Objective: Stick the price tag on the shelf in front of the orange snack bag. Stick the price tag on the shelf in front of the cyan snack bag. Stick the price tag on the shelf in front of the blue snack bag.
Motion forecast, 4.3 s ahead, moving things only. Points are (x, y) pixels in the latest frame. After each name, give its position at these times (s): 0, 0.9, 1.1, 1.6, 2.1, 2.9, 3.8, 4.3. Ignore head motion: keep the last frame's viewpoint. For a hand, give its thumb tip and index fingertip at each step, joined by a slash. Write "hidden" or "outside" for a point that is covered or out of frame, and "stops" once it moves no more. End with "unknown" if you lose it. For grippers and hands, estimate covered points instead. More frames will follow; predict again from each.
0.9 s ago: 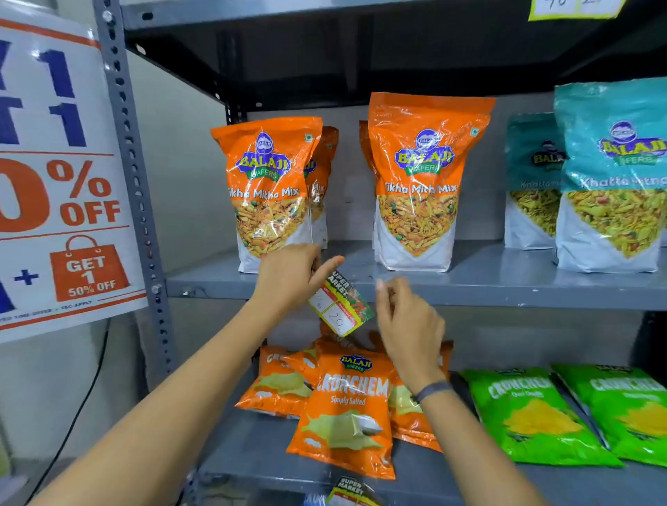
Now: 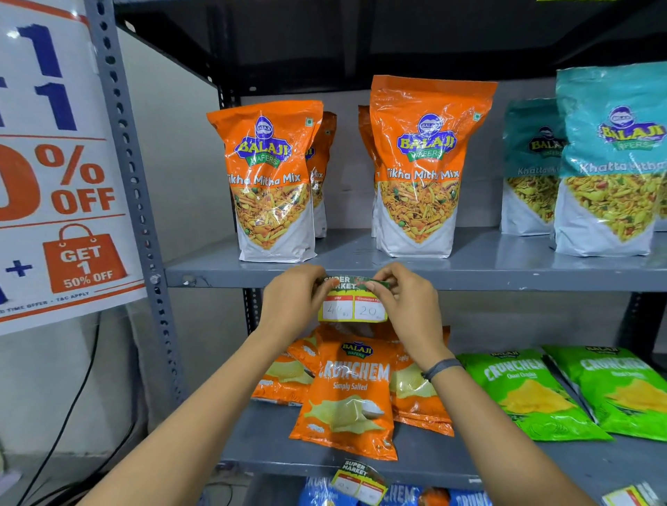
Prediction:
yellow-bordered supermarket price tag: (632, 497) (632, 497) (632, 497) (632, 497) (632, 497) (632, 497) outside outside
left hand: (335, 277)/(322, 288) (538, 285)/(522, 291) outside outside outside outside (649, 491)/(621, 469) outside
right hand: (368, 280)/(377, 281) (577, 267)/(583, 266) outside outside outside outside outside outside

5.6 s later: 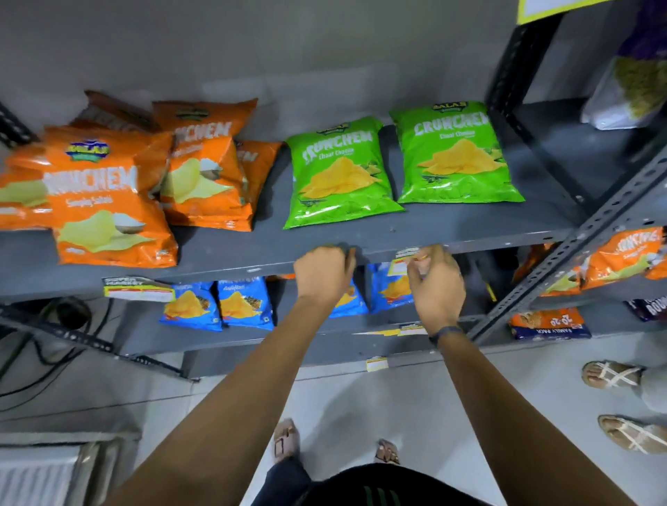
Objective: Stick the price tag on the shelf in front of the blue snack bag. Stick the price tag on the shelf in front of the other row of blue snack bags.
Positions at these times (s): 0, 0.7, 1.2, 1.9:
yellow-bordered supermarket price tag: (139, 289) (143, 294) (143, 314) (138, 291)
left hand: (351, 248)/(335, 265) (122, 274)/(113, 283) (118, 300)/(109, 311) (113, 281)/(102, 289)
right hand: (411, 261)/(420, 259) (165, 282)/(171, 308) (151, 296)/(166, 298) (151, 280)/(170, 285)

